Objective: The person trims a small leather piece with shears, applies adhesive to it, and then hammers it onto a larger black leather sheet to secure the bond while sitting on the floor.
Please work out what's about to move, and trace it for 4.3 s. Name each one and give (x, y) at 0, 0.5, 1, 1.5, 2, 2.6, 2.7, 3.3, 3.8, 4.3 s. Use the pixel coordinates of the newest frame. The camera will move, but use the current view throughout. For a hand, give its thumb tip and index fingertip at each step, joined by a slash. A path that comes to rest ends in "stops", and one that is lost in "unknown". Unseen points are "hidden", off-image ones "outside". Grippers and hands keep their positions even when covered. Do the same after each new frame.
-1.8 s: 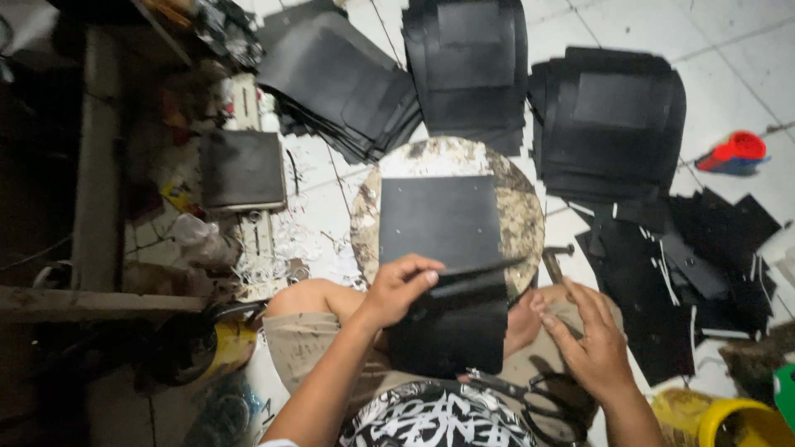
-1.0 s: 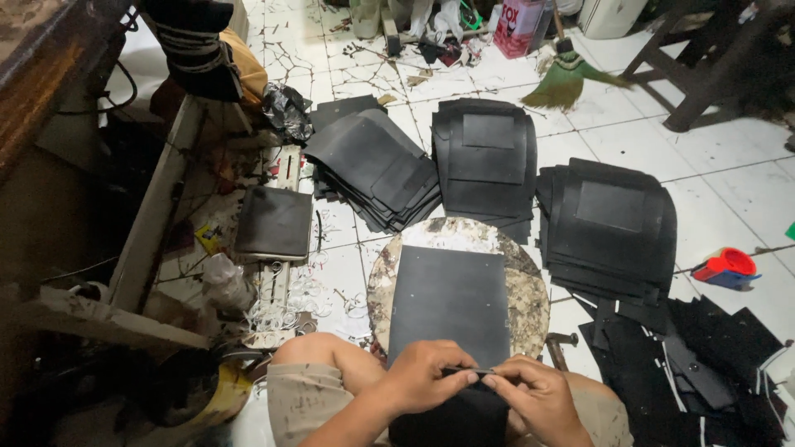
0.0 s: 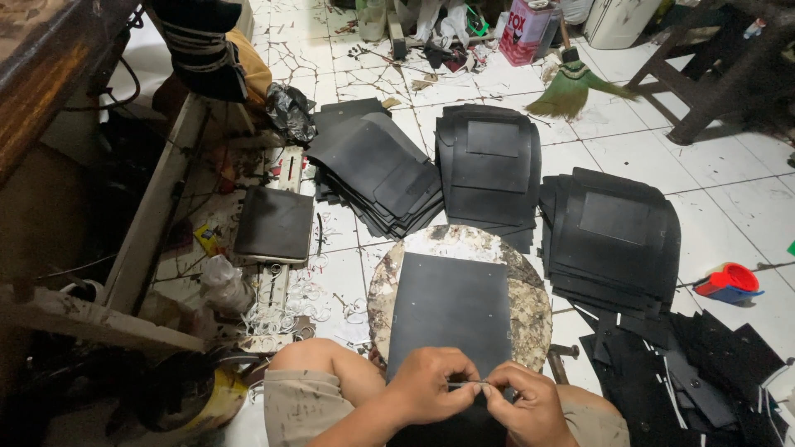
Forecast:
small black leather piece: (472, 411) (471, 415) (470, 399) (457, 402) (474, 397) stops
white tape backing strip: (472, 385) (475, 391) (471, 380) (461, 378) (483, 371) stops
left hand: (474, 386)/(474, 386) (456, 393)/(463, 395) (418, 375)/(429, 374) (408, 370)/(424, 363) (474, 360)/(478, 357) (478, 356)/(476, 358) (478, 357)/(475, 359) (480, 365)/(476, 367) (483, 367)/(486, 364) (478, 360)/(481, 362)
right hand: (486, 385)/(490, 393) (499, 390)/(503, 401) (526, 384)/(527, 391) (510, 388)/(510, 393) (498, 375)/(494, 370) (490, 374)/(487, 369) (489, 374)/(486, 370) (486, 379)/(484, 379) (484, 377)/(483, 378) (482, 376)/(477, 377)

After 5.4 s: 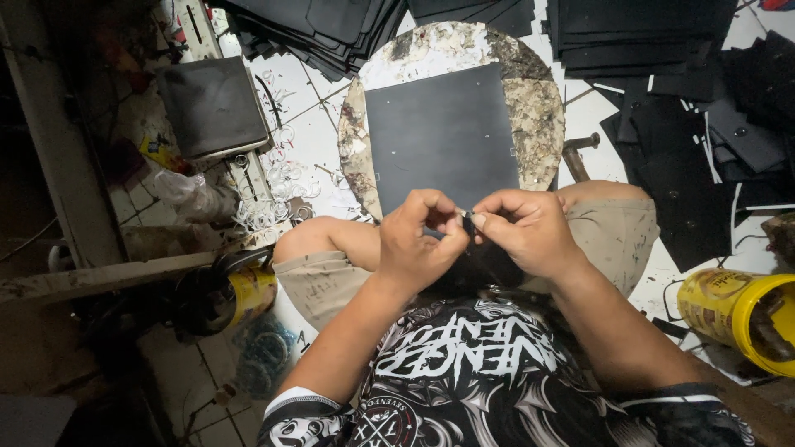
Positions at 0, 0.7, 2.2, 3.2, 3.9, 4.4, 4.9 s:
small black leather piece: (475, 246) (498, 224) (465, 204) (445, 177) stops
left hand: (451, 216)/(447, 213) (305, 209)/(289, 188) (414, 205)/(392, 180) (399, 183)/(394, 174) (400, 177)/(396, 168) stops
right hand: (476, 217)/(471, 220) (561, 215)/(554, 214) (516, 189)/(513, 190) (490, 167)/(496, 156) stops

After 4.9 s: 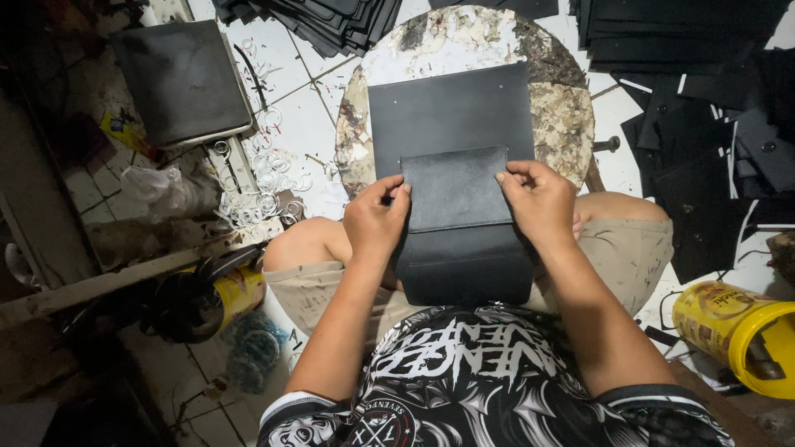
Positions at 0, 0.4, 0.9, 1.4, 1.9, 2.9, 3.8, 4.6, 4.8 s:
left hand: (405, 189)/(401, 180) (405, 189)/(401, 180) (405, 190)/(399, 180) (405, 190)/(400, 181) (387, 195)/(386, 182) (408, 211)/(405, 178) (409, 211)/(406, 175) (414, 211)/(405, 175) (416, 212)/(405, 175)
right hand: (503, 176)/(510, 166) (503, 178)/(509, 167) (502, 178)/(509, 168) (500, 179)/(507, 169) (533, 180)/(532, 169) (506, 187)/(508, 160) (505, 189)/(507, 158) stops

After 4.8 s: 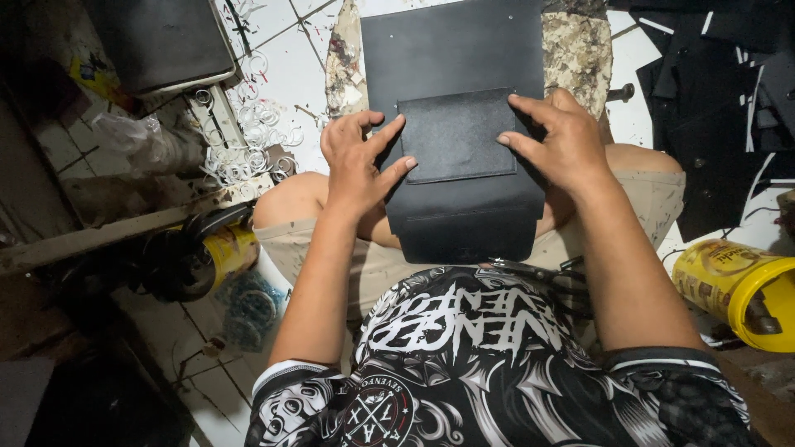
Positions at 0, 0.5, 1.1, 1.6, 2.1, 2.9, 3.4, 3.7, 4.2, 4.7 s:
hammer: (610, 112) (610, 112) (610, 112) (610, 112) (610, 112) (610, 112) (610, 112) (620, 112) (654, 112) (516, 131)
left hand: (413, 161)/(402, 119) (414, 160)/(402, 119) (415, 161)/(405, 121) (413, 159)/(411, 125) (416, 161)/(414, 126) (501, 208)/(476, 125) (488, 181)/(472, 127) stops
right hand: (508, 140)/(513, 101) (508, 141)/(512, 102) (507, 140)/(510, 101) (506, 140)/(509, 101) (506, 139)/(509, 99) (553, 103)/(556, 92) (596, 144)/(611, 141) (609, 122)/(626, 116) (631, 114)/(646, 112) (536, 124)/(554, 131)

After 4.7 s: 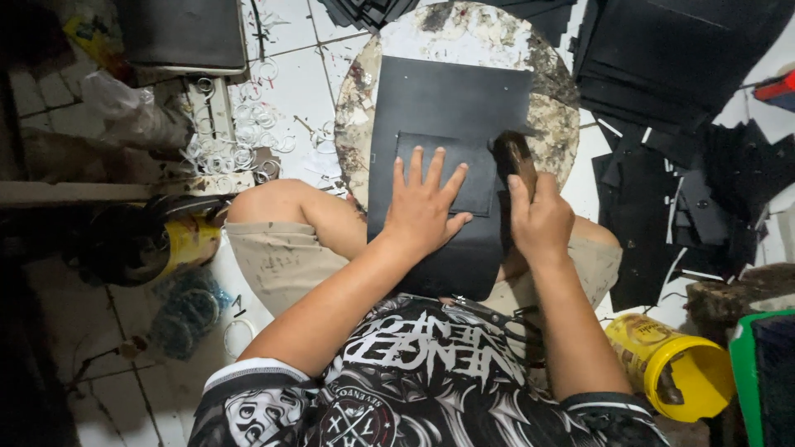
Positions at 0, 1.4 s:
hammer: (522, 168) (351, 157)
left hand: (468, 220)/(462, 169) (451, 215)/(444, 181)
right hand: (515, 181)/(528, 191) (443, 177)/(471, 182)

